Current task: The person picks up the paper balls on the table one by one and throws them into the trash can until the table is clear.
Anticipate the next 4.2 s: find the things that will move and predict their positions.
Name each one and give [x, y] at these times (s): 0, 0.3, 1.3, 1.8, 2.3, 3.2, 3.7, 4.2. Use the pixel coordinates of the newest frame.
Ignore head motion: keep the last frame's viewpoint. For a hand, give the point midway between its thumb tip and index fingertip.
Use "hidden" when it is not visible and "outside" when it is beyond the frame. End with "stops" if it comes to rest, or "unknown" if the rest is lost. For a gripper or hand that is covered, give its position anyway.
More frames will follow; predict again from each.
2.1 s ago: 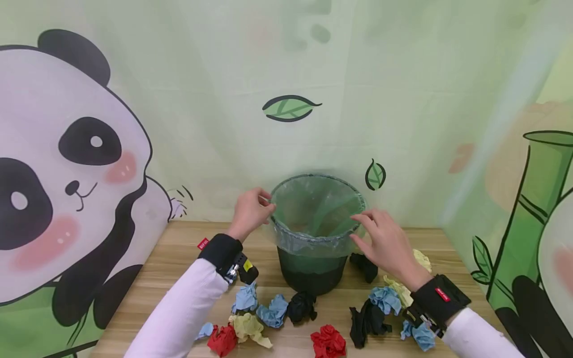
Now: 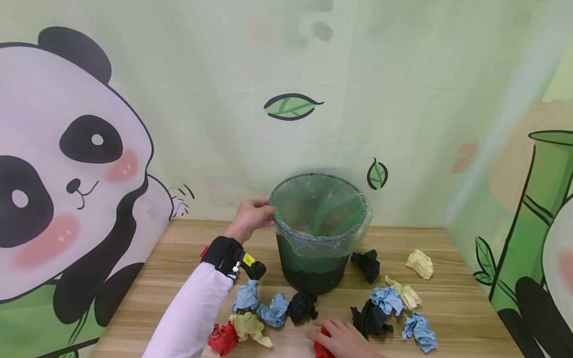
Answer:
red crumpled paper ball: [323, 346] [320, 343] [325, 341] [327, 337] [326, 329] [319, 315] [319, 309] [316, 290]
right hand: [306, 336] [305, 339] [311, 325] [315, 322] [313, 317] [308, 301] [305, 297] [301, 282]

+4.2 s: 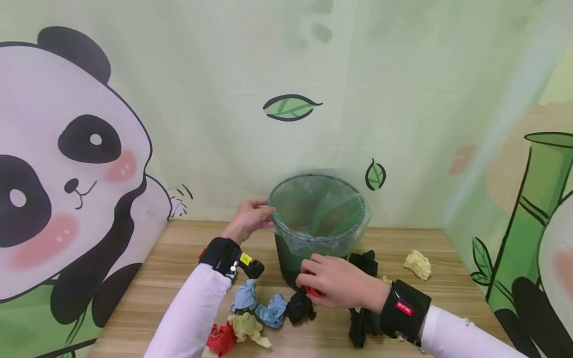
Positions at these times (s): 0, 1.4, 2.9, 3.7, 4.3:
red crumpled paper ball: [314, 290] [304, 220] [324, 193] [320, 267] [320, 267]
right hand: [299, 282] [290, 219] [310, 192] [315, 194] [336, 197]

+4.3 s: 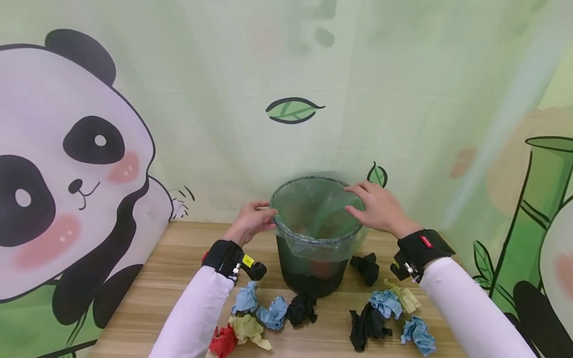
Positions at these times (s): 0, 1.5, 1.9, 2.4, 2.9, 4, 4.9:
black crumpled paper ball: [368, 326] [368, 326] [368, 326] [360, 329] [361, 331] [360, 324] [369, 281]
right hand: [337, 199] [346, 267] [343, 293] [337, 312] [339, 314] [345, 314] [354, 273]

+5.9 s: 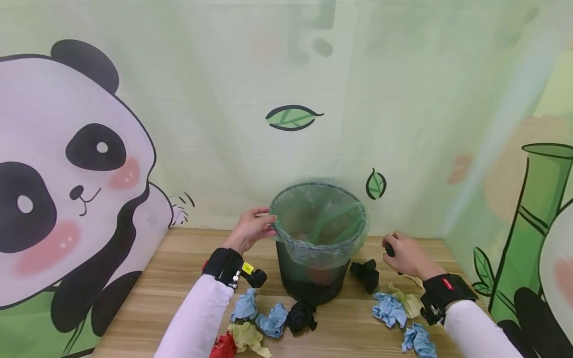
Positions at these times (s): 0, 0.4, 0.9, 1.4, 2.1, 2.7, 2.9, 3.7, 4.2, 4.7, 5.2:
black crumpled paper ball: [390, 250] [393, 234] [384, 215] [376, 198] [356, 191] [334, 202] [330, 205] hidden hidden hidden hidden
right hand: [372, 245] [374, 230] [367, 214] [361, 198] [340, 193] [319, 200] [314, 204] [311, 207] [330, 202] [358, 203] [369, 220]

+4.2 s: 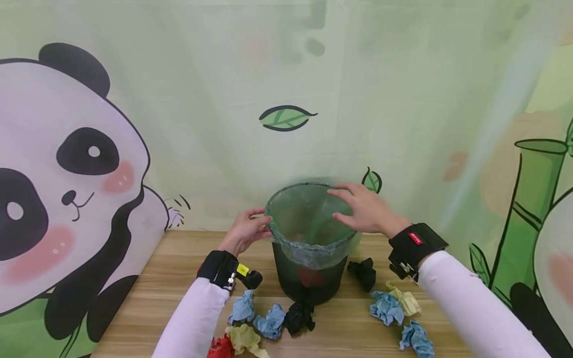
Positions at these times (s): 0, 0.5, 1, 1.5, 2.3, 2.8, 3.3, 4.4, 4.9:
blue crumpled paper ball: [416, 339] [416, 339] [416, 339] [416, 339] [416, 339] [416, 339] [409, 340] [411, 338] [417, 317]
right hand: [325, 202] [353, 202] [365, 219] [370, 243] [385, 286] [384, 305] [386, 320] [393, 328] [398, 307]

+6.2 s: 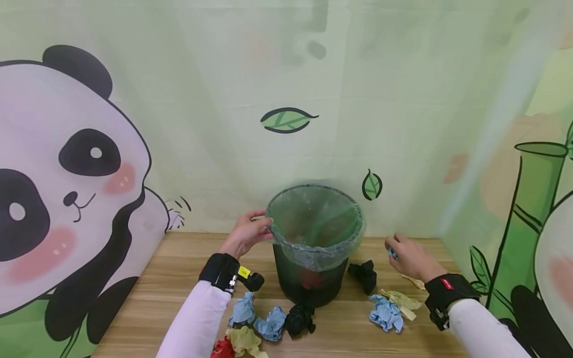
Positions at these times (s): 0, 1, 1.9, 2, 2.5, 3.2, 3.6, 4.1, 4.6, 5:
blue crumpled paper ball: [393, 254] [371, 206] [341, 202] [338, 202] [331, 207] hidden hidden hidden hidden hidden
right hand: [377, 247] [356, 204] [327, 200] [325, 201] [318, 206] [315, 205] [325, 205] [348, 205] [362, 221] [361, 242]

